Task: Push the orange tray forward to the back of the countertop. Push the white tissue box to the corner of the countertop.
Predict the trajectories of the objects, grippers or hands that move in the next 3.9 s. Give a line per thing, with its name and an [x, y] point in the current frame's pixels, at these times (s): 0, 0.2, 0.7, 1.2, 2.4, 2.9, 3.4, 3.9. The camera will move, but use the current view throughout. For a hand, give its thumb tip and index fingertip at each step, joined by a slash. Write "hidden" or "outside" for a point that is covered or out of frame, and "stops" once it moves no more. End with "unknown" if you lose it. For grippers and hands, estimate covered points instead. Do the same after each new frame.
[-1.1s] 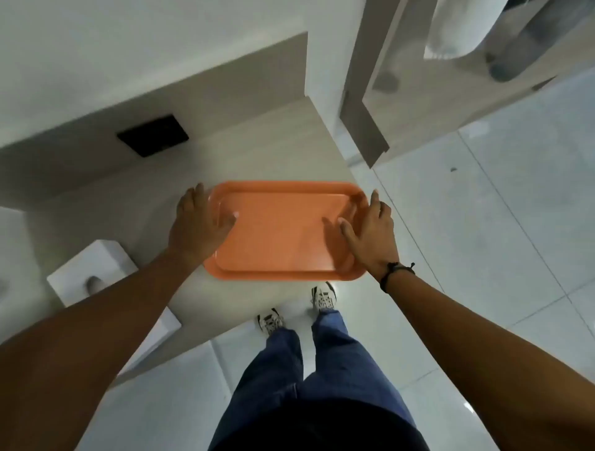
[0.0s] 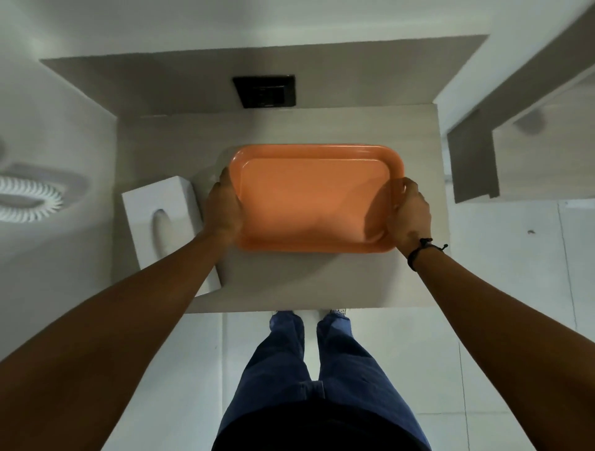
orange plastic tray: [316, 198] [312, 189] [310, 187] [310, 185] [303, 157] stops
white tissue box: [165, 240] [165, 240] [165, 240] [165, 240] [165, 240] [165, 240] [162, 226] [147, 186]
left hand: [238, 189]/[226, 171] [228, 185]/[217, 161] [271, 217]/[248, 187] [291, 269]/[263, 228] [248, 226]/[203, 196] [208, 261]/[145, 251] [201, 252]/[142, 233] [177, 215]/[124, 186]
right hand: [399, 197]/[400, 187] [391, 181]/[394, 173] [352, 219]/[370, 189] [341, 262]/[357, 228] [283, 244]/[292, 197] [239, 279]/[231, 236] stops

